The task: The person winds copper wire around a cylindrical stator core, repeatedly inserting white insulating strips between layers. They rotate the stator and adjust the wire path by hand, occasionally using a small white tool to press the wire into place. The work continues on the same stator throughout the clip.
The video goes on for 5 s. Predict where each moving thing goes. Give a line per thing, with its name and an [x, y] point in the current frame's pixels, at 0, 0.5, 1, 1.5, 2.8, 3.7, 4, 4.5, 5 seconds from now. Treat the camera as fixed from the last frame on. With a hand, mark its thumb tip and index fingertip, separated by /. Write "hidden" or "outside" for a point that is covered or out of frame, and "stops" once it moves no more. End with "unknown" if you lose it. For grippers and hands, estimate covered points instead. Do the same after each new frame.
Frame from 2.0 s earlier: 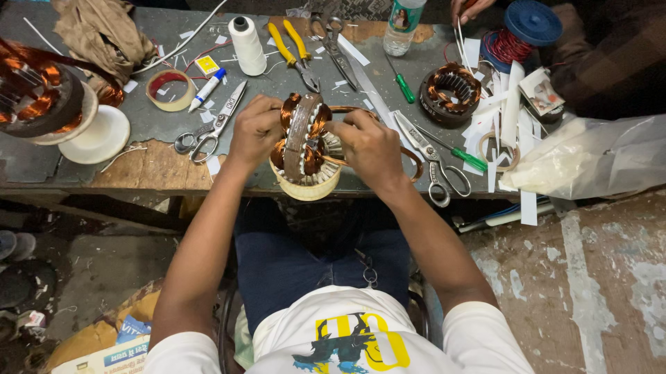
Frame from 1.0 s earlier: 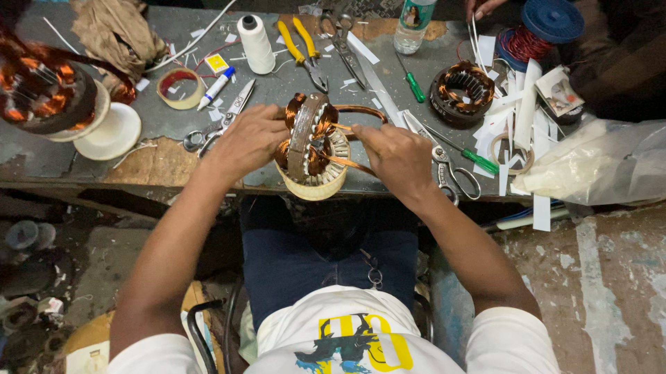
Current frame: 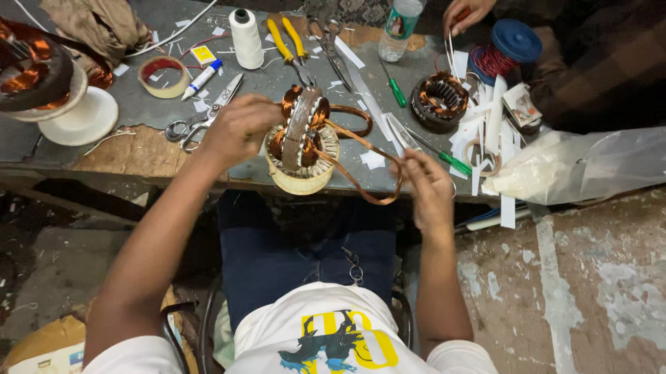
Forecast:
looped copper wire coil: [366, 163] [368, 163] [381, 160] [385, 161] [388, 164] [389, 167] [387, 167] [389, 167] [388, 173]
left hand: [272, 122]/[282, 116] [273, 121]/[267, 111] [280, 129]/[280, 117] [282, 134]/[285, 119] [298, 135]/[281, 74] [365, 143]/[378, 138] [362, 141]/[379, 136] [363, 141]/[379, 135] [366, 145]/[378, 140]
right hand: [410, 162]/[405, 153] [323, 129]/[316, 118] [311, 146]/[317, 115] [311, 144]/[318, 115] [315, 146]/[320, 119] [417, 167]/[405, 166] [426, 169]/[432, 152] [358, 339]/[348, 322] [359, 341]/[358, 333]

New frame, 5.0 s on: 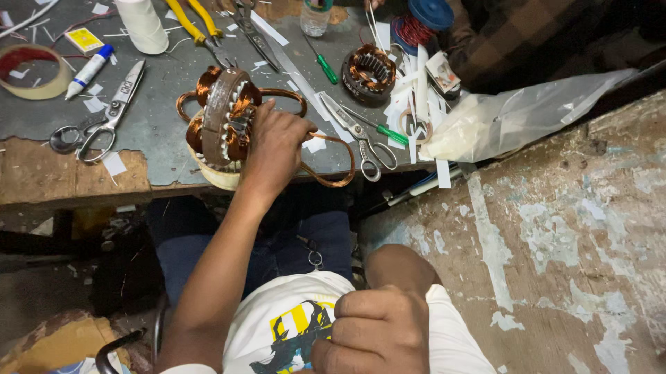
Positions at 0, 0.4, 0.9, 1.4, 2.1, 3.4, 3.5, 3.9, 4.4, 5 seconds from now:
right hand: [323, 350]/[321, 344] [324, 358]/[333, 345] outside/[319, 363] [291, 217]/[283, 224] [357, 152]/[341, 152] [345, 149]/[342, 145] [343, 149]/[342, 142] [348, 144]/[342, 146] [345, 146]/[344, 144] [361, 144]/[345, 143]

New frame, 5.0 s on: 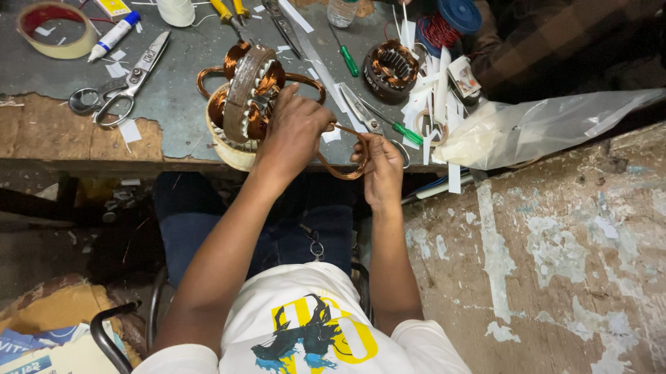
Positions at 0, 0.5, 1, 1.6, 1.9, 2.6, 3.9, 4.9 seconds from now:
looped copper wire coil: [341, 152] [342, 155] [340, 151] [341, 154] [342, 151] [338, 151] [310, 142] [297, 120]
left hand: [315, 118]/[328, 121] [320, 122]/[328, 123] [313, 124]/[322, 123] [318, 119]/[328, 119] [319, 118]/[329, 118] [319, 119]/[329, 119] [337, 152]/[343, 140] [216, 119]/[217, 117]
right hand: [378, 139]/[362, 137] [369, 134]/[360, 141] [367, 145]/[363, 134] [367, 145]/[366, 137] [375, 141]/[375, 136] [360, 149]/[359, 149] [335, 148]/[305, 137] [287, 120]/[288, 110]

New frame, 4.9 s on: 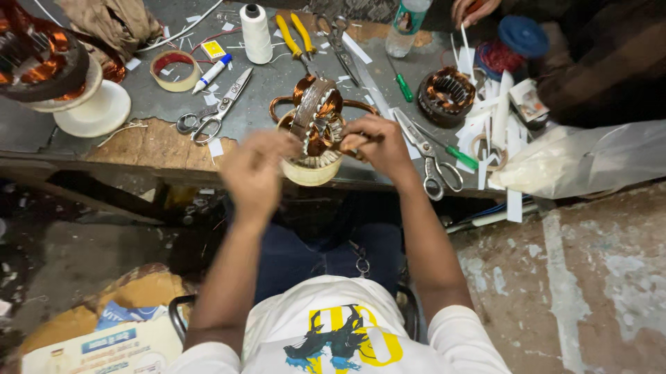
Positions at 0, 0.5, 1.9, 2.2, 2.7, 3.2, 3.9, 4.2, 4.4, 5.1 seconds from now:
stator core with copper windings and white slot liners: [315, 116] [315, 121] [318, 120] [317, 120] [316, 121] [317, 132] [326, 118] stops
looped copper wire coil: [352, 140] [359, 134] [342, 135] [342, 135] [339, 136] [359, 142] stops
small white insulating paper piece: hidden hidden hidden hidden hidden hidden [380, 155] [385, 153] [365, 180] [352, 202]
left hand: [283, 138]/[284, 137] [297, 132]/[299, 125] [306, 134]/[315, 113] [306, 135]/[314, 117] [297, 136]/[306, 121] [278, 144]/[295, 125] [308, 198]/[307, 190] [331, 201]/[333, 194] [344, 204]/[344, 194] [347, 207]/[349, 196]
right hand: [343, 140]/[344, 132] [342, 138]/[343, 135] [335, 137]/[337, 132] [334, 139]/[340, 138] [341, 142]/[339, 135] [380, 166]/[383, 141] [366, 183]/[373, 159] [359, 189]/[372, 161] [364, 192]/[365, 186] [359, 206]/[358, 196]

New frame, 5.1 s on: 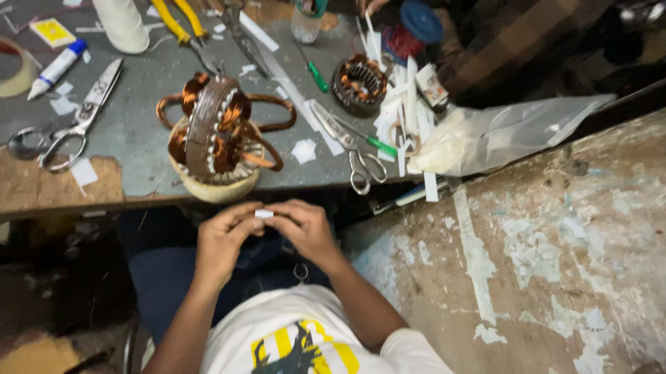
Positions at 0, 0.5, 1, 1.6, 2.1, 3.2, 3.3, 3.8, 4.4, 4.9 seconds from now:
looped copper wire coil: [261, 153] [261, 153] [261, 153] [261, 153] [261, 153] [261, 153] [261, 153] [262, 130] [257, 132] [252, 131]
small white insulating paper piece: [264, 214] hidden hidden hidden hidden [249, 226] [262, 218] [235, 139] hidden hidden
left hand: [259, 220]/[260, 206] [246, 205]/[248, 199] [221, 187]/[215, 178] [213, 189]/[207, 181] [213, 186]/[207, 179] [244, 229]/[244, 225] [245, 227]/[242, 222] [183, 136]/[186, 110] [179, 143]/[199, 114] [184, 146]/[197, 115]
right hand: [272, 220]/[269, 208] [250, 207]/[251, 208] [255, 172]/[214, 178] [260, 191]/[237, 190] [251, 197]/[236, 194] [255, 227]/[254, 222] [275, 220]/[275, 216] [249, 151]/[249, 142] [247, 149]/[245, 138] [241, 150]/[240, 140]

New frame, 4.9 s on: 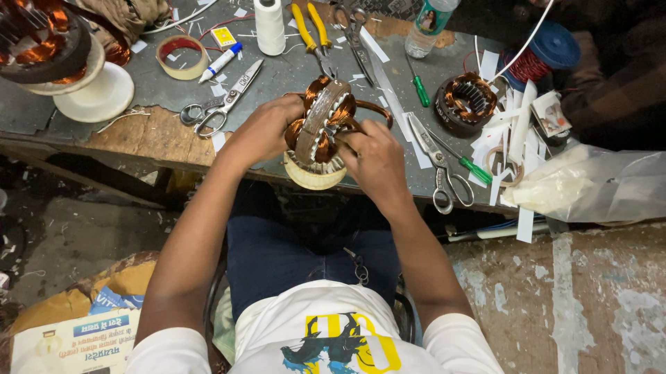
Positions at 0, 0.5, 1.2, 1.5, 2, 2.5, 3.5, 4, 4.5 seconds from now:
stator core with copper windings and white slot liners: [323, 123] [323, 124] [321, 123] [319, 120] [318, 123] [304, 120] [310, 122] [310, 122] [310, 131]
looped copper wire coil: [354, 132] [354, 133] [352, 134] [350, 132] [349, 133] [337, 143] [344, 147] [344, 147] [347, 159]
left hand: [297, 135]/[314, 112] [306, 133]/[313, 113] [307, 137]/[307, 119] [305, 138]/[321, 121] [298, 137]/[312, 118] [297, 112]/[304, 105] [300, 110]/[306, 100] [296, 106]/[302, 97] [299, 128]/[309, 116]
right hand: [341, 147]/[342, 138] [338, 146]/[342, 136] [337, 146]/[340, 137] [339, 146]/[345, 144] [352, 160]/[337, 146] [340, 141]/[334, 127] [331, 127]/[334, 88] [339, 116]/[340, 89] [352, 147]/[346, 134]

